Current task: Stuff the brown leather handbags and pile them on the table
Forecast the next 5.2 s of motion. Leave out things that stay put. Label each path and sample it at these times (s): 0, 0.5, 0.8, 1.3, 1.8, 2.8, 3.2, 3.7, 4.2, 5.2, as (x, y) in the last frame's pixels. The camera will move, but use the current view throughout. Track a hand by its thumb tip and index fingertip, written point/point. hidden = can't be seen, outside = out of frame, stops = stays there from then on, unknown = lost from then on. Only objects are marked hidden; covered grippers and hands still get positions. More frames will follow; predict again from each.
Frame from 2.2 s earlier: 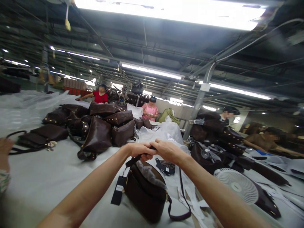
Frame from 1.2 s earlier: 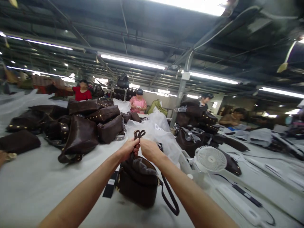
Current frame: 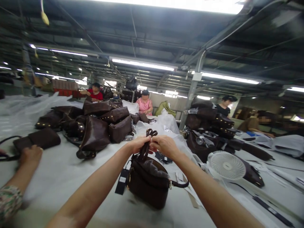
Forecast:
small brown leather handbag with strap and tag: (148, 184) (148, 179) (150, 181) (153, 181) (158, 184) (160, 188) (163, 189) (161, 187) (161, 185) (151, 191)
white paper strap tie: hidden hidden hidden hidden hidden (196, 188) (190, 207) outside outside (177, 183)
left hand: (155, 135)/(153, 142) (158, 142)/(150, 150) (159, 156)/(155, 152) (157, 154)/(155, 153) (153, 153)/(151, 155) (154, 154)/(152, 154) (154, 154)/(152, 154) (153, 154)/(153, 154) (155, 155)/(153, 155) (154, 155)/(150, 157)
right hand: (152, 143)/(152, 146) (148, 151)/(150, 143) (154, 153)/(153, 144) (162, 148)/(160, 142) (186, 157)/(183, 161) (195, 204)/(192, 205) (198, 218)/(190, 214) (203, 226)/outside outside/(194, 216) (177, 183)/(176, 182)

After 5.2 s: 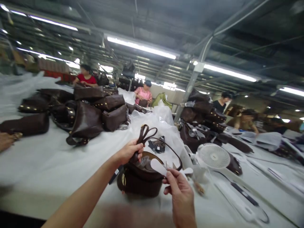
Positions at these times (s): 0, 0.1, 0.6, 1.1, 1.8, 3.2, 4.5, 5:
small brown leather handbag with strap and tag: (141, 179) (137, 180) (136, 174) (137, 175) (142, 177) (141, 177) (142, 180) (142, 180)
white paper strap tie: (167, 171) (157, 154) (148, 162) (151, 158) (155, 151) (151, 149) stops
left hand: (146, 144)/(142, 146) (145, 146)/(143, 145) (146, 151)/(151, 135) (149, 145)/(151, 136) (151, 148)/(150, 152) (152, 150)/(154, 156) (147, 154)/(151, 158) (147, 154)/(150, 159)
right hand: (167, 171)/(166, 170) (158, 155)/(159, 154) (146, 144)/(145, 148) unknown

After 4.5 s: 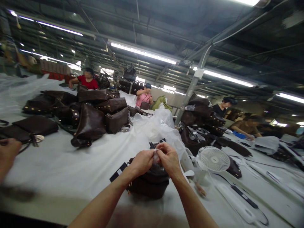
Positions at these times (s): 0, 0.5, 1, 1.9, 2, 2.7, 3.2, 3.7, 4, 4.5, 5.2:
small brown leather handbag with strap and tag: (148, 181) (149, 182) (148, 179) (152, 174) (152, 175) (157, 175) (154, 177) (153, 174) (152, 173) (155, 174) (155, 170)
white paper strap tie: (156, 154) (156, 153) (155, 152) (157, 131) (156, 133) (158, 151) (153, 156) (156, 167) (158, 171) (157, 166) (156, 159)
left hand: (153, 157)/(156, 160) (153, 157)/(155, 161) (154, 158)/(152, 162) (159, 147)/(153, 150) (158, 147)/(154, 148) (150, 176)/(153, 169) (153, 177)/(152, 168) (152, 179)/(149, 173) (153, 178)/(152, 173) (152, 179)/(148, 177) (154, 161)/(152, 161)
right hand: (157, 150)/(157, 149) (156, 149)/(158, 151) (156, 142)/(154, 144) (154, 132)/(153, 124) (150, 144)/(154, 129) (158, 162)/(157, 163) (158, 165)/(147, 163) (156, 162)/(151, 164) (154, 161)/(151, 163) (150, 164)/(150, 168) (166, 160)/(161, 156)

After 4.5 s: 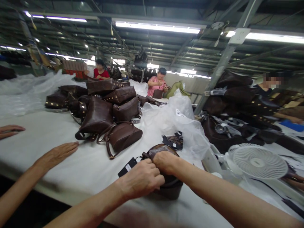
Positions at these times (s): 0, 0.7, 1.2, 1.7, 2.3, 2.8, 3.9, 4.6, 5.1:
small brown leather handbag with strap and tag: (165, 179) (165, 175) (163, 174) (165, 174) (165, 182) (159, 177) (165, 187) (167, 194) (169, 196)
white paper strap tie: (168, 169) (166, 160) hidden hidden hidden hidden hidden hidden hidden
left hand: (161, 185)/(156, 182) (164, 163)/(161, 163) (165, 159)/(168, 155) (167, 160)/(168, 164) (161, 160)/(167, 162) (157, 153)/(158, 155) (176, 188)/(179, 186) (176, 195)/(181, 187) (178, 190)/(176, 189)
right hand: (159, 164)/(159, 169) (181, 163)/(174, 157) (185, 173)/(180, 161) (191, 170)/(189, 170) (177, 153)/(178, 154) (175, 155)/(170, 150) (185, 190)/(185, 179) (186, 187)/(193, 179) (191, 203)/(192, 191)

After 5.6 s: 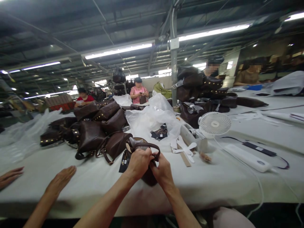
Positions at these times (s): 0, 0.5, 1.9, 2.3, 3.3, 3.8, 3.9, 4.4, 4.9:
small brown leather handbag with strap and tag: (145, 165) (145, 168) (153, 164) (154, 165) (154, 165) (154, 165) (154, 165) (152, 166) (150, 167)
left hand: (150, 155)/(149, 157) (140, 146)/(140, 145) (148, 154)/(149, 154) (155, 150)/(160, 151) (161, 149)/(165, 149) (160, 150)/(162, 150) (161, 149)/(163, 150) (163, 151)/(164, 152) (158, 149)/(160, 151)
right hand: (151, 161)/(151, 157) (154, 165)/(152, 163) (167, 153)/(165, 147) (169, 146)/(170, 150) (165, 143)/(169, 151) (165, 145)/(167, 151) (164, 144)/(166, 151) (161, 142)/(165, 152) (165, 155)/(162, 148)

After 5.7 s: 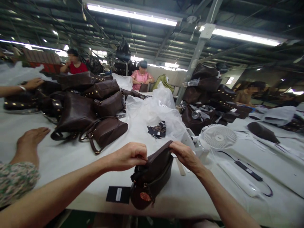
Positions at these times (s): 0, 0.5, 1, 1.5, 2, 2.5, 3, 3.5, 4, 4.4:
small brown leather handbag with strap and tag: (152, 177) (152, 179) (152, 185) (152, 184) (152, 186) (148, 188) (149, 190) (153, 180) (154, 188) (151, 183)
left hand: (146, 161)/(142, 164) (155, 167)/(156, 173) (158, 171)/(159, 176) (161, 194)/(166, 182) (162, 206)/(166, 166) (159, 201)/(149, 143) (156, 159)/(162, 148) (163, 188)/(170, 176) (161, 212)/(168, 184) (153, 196)/(153, 168)
right hand: (171, 148)/(167, 151) (160, 186)/(162, 165) (160, 185)/(161, 172) (165, 181)/(164, 174) (173, 183)/(170, 176) (159, 175)/(152, 185) (162, 174)/(155, 177) (162, 175)/(157, 174) (158, 170)/(158, 170) (162, 167)/(161, 168)

